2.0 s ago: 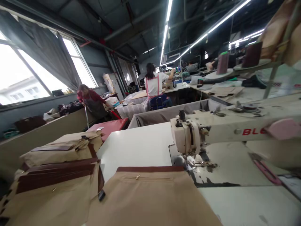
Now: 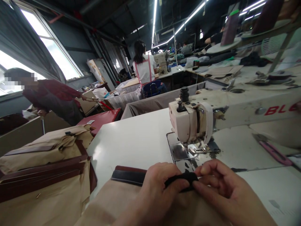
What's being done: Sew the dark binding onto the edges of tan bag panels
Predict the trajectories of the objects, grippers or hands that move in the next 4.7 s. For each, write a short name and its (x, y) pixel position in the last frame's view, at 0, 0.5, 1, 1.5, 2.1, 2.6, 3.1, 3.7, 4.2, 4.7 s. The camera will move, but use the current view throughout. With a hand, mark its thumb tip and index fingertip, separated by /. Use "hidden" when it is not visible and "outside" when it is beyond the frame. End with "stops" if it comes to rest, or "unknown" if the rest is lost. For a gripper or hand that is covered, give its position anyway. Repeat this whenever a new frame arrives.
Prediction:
tan bag panel with dark binding: (139, 201) (142, 201) (154, 193) (154, 190) (154, 189) (150, 195) (148, 198) (148, 198) (149, 195) (152, 176)
left hand: (186, 181)/(178, 190) (187, 178)/(182, 183) (187, 158)/(186, 160) (183, 152)/(183, 151) (183, 152)/(180, 148) (157, 165)/(158, 151) (224, 221)/(228, 217) outside/(229, 225) (195, 182)/(191, 163) (179, 158)/(180, 143)
right hand: (196, 184)/(196, 182) (205, 183)/(196, 173) (207, 168)/(195, 172) (210, 164)/(191, 162) (207, 163)/(191, 162) (214, 206)/(206, 175) (217, 201)/(211, 176) (238, 211)/(224, 192) outside unknown

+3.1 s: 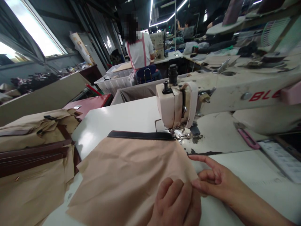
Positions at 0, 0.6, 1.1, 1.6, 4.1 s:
tan bag panel with dark binding: (134, 177) (136, 177) (135, 173) (137, 155) (143, 174)
left hand: (193, 195)/(198, 191) (193, 199)/(198, 197) (175, 163)/(174, 147) (164, 143)/(167, 129) (171, 199)/(185, 188)
right hand: (191, 179)/(191, 159) (207, 186)/(199, 171) (209, 197)/(192, 198) unknown

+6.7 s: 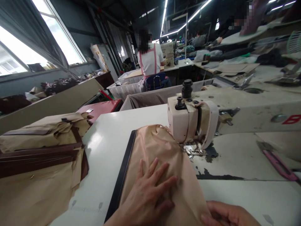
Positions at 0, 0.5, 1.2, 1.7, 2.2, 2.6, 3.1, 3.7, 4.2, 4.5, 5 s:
tan bag panel with dark binding: (158, 176) (153, 165) (154, 148) (151, 137) (145, 190) (144, 187) (145, 183) (144, 181) (144, 174) (141, 177) (142, 179)
left hand: (170, 202)/(179, 179) outside/(189, 181) (175, 178)/(184, 162) (165, 142)/(168, 138) (174, 213)/(175, 179) (204, 182)/(204, 178) (203, 180)/(196, 180) (179, 153)/(179, 155) (197, 192)/(192, 181) (180, 167)/(174, 165) (187, 202)/(191, 194)

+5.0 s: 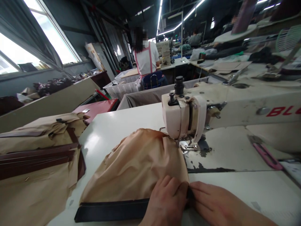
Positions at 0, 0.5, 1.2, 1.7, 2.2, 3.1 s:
tan bag panel with dark binding: (139, 176) (139, 158) (143, 138) (140, 138) (140, 138) (140, 141)
left hand: (182, 195)/(186, 187) (185, 169)/(183, 167) (179, 151)/(180, 153) (179, 153)/(182, 153) (181, 155)/(182, 156) (178, 155)/(181, 156)
right hand: (200, 205)/(187, 207) (199, 179)/(185, 178) (193, 164)/(181, 158) (190, 160)/(180, 157) (197, 159)/(192, 160) (197, 158)/(195, 162)

